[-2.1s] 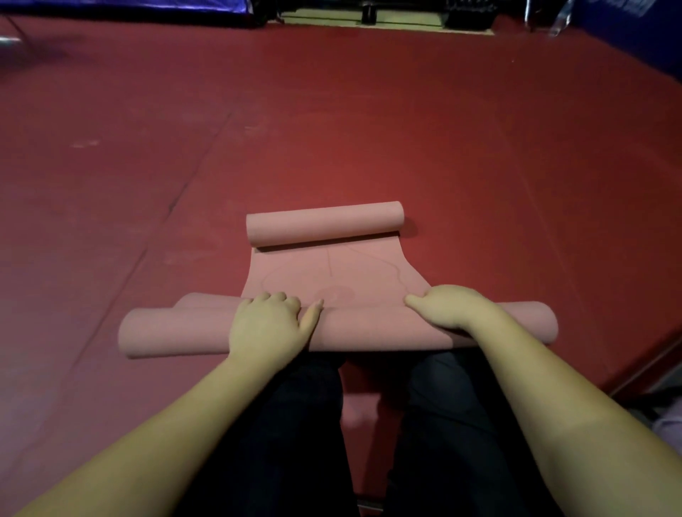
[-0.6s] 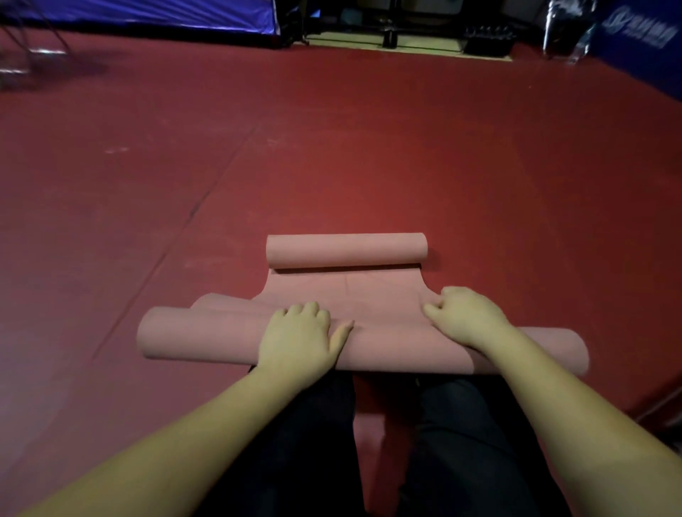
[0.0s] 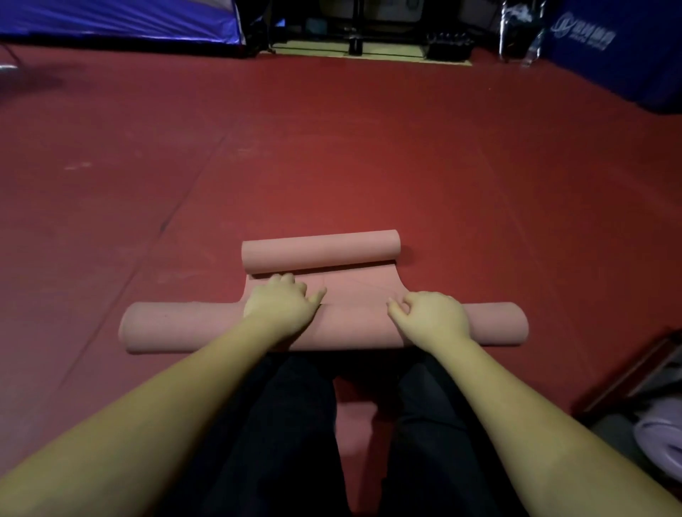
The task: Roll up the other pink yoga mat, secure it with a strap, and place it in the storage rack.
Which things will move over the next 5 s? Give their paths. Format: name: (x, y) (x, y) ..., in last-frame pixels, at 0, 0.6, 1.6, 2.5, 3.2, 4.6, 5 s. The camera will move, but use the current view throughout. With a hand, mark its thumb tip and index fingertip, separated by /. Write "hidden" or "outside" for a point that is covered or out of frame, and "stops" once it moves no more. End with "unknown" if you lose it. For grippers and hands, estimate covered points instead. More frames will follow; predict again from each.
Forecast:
pink yoga mat: (328, 322) (333, 318) (340, 314) (334, 324) (338, 315) (345, 321) (352, 320)
left hand: (319, 286)/(299, 296) (320, 278)/(301, 295) (321, 312)/(295, 318) (315, 285)/(302, 290) (318, 298)/(297, 312) (331, 302)/(301, 313) (333, 277)/(308, 297)
right hand: (391, 300)/(410, 316) (391, 285)/(410, 288) (383, 286)/(402, 302) (385, 297)/(402, 308) (379, 284)/(398, 299) (381, 290)/(403, 303) (384, 282)/(406, 282)

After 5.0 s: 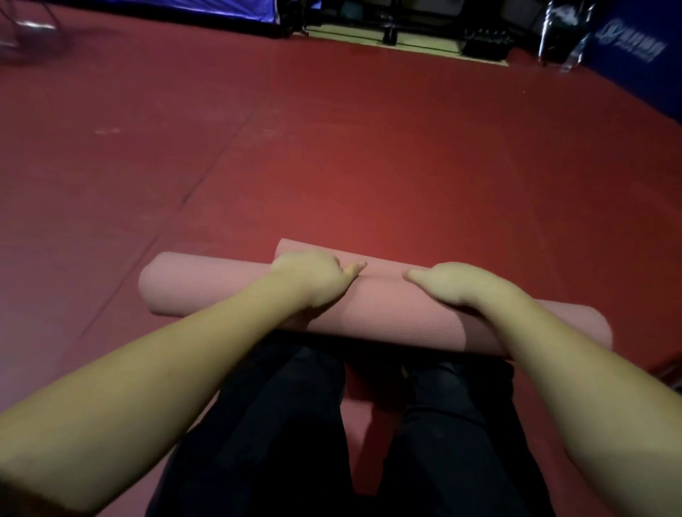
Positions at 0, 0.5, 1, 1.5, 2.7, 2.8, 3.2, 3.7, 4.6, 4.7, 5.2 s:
pink yoga mat: (371, 305) (366, 319) (357, 308) (366, 300) (368, 302) (368, 301) (375, 296) (369, 313) (379, 295) (382, 302) (377, 320)
left hand: (359, 260)/(330, 278) (352, 274)/(325, 279) (338, 250)/(324, 266) (343, 261)/(328, 274) (347, 284)/(328, 287) (349, 287)/(327, 287) (357, 245)/(332, 262) (342, 270)/(334, 277) (355, 249)/(332, 266) (358, 245)/(331, 261) (350, 270)/(328, 270)
right hand: (407, 271)/(427, 274) (406, 293)/(424, 308) (402, 291)/(420, 303) (402, 269)/(419, 285) (409, 280)/(419, 292) (405, 272)/(416, 285) (408, 252)/(425, 262) (397, 294)/(413, 298) (392, 249)/(414, 269) (396, 250)/(417, 266) (407, 273)/(420, 294)

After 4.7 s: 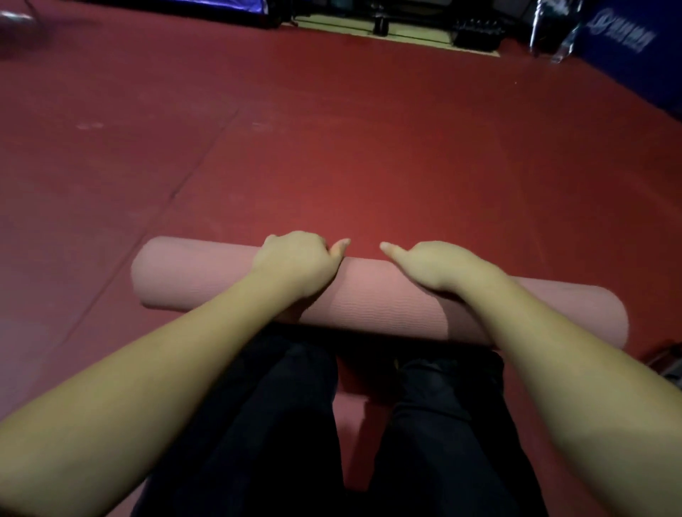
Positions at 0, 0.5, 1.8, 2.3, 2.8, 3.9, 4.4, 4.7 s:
pink yoga mat: (371, 296) (366, 315) (377, 320) (368, 311) (365, 295) (376, 317) (377, 299) (376, 292)
left hand: (345, 238)/(318, 255) (338, 264)/(317, 265) (350, 255)/(320, 272) (346, 266)/(325, 273) (350, 245)/(327, 257) (336, 352)/(341, 271) (346, 306)/(354, 265) (353, 301)/(347, 253)
right hand: (384, 243)/(406, 259) (395, 267)/(409, 288) (399, 266)/(417, 274) (400, 285)/(417, 293) (397, 259)/(411, 273) (403, 269)/(419, 274) (391, 271)/(421, 281) (393, 255)/(417, 272)

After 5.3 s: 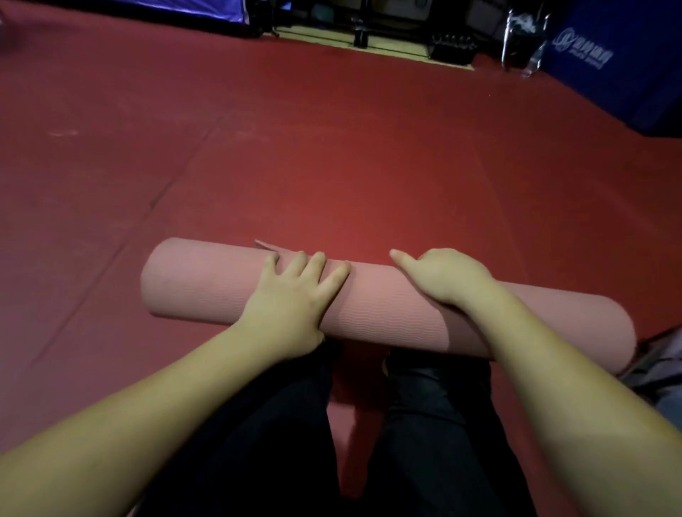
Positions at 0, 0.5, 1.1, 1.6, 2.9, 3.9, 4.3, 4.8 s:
pink yoga mat: (375, 305) (368, 313) (368, 301) (379, 321) (371, 298) (365, 289) (363, 290) (361, 283)
left hand: (314, 340)/(336, 266) (320, 338)/(340, 276) (320, 360)/(326, 284) (332, 360)/(346, 275) (343, 285)/(324, 267) (372, 236)/(353, 237) (379, 245)/(351, 256) (372, 240)/(352, 249)
right hand: (393, 250)/(420, 269) (387, 267)/(408, 292) (376, 260)/(398, 276) (390, 266)/(411, 272) (407, 205)/(408, 203) (371, 304)/(392, 259) (387, 293)/(394, 271) (390, 312)/(376, 299)

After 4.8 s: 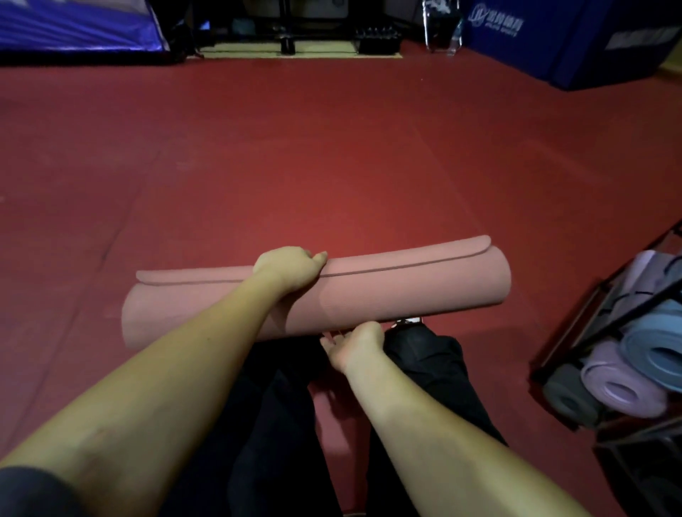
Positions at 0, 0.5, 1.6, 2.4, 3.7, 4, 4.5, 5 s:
pink yoga mat: (324, 295) (426, 132) (388, 299) (387, 287) (600, 432) (586, 446) (588, 395) (472, 337)
black elastic strap loop: hidden hidden hidden hidden outside outside (610, 442) (564, 289)
left hand: (324, 252)/(308, 263) (362, 131)/(362, 147) (363, 226)/(366, 216) (388, 238)/(383, 228) (642, 423)/(645, 418) (631, 436)/(631, 430) (629, 389)/(625, 372) (496, 291)/(497, 265)
right hand: (358, 318)/(342, 307) (437, 180)/(417, 173) (429, 229)/(416, 227) (420, 243)/(413, 250) outside outside (593, 447)/(594, 454) (565, 272)/(558, 265)

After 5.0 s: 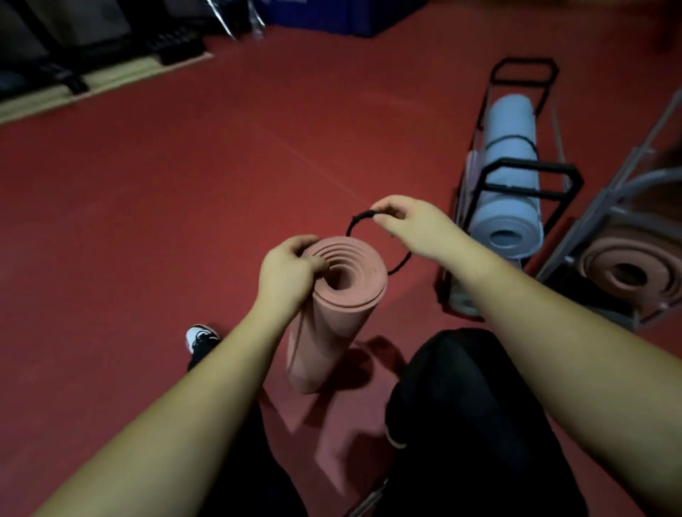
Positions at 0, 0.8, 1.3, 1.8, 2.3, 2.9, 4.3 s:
pink yoga mat: (332, 320) (268, 325) (277, 322) (295, 310) (283, 304) (295, 294) (463, 138)
black elastic strap loop: (378, 237) (227, 268) (257, 281) (270, 310) (278, 328) (297, 336) outside
left hand: (329, 268)/(324, 241) (229, 257)/(228, 234) (237, 245)/(239, 237) (258, 317)/(263, 313) (221, 272)/(254, 273) (262, 310)/(277, 317) (486, 93)/(432, 119)
right hand: (378, 219)/(370, 215) (258, 314)/(243, 286) (299, 250)/(305, 271) (299, 240)/(318, 255) (316, 246)/(308, 263) (332, 295)/(322, 305) (493, 80)/(470, 114)

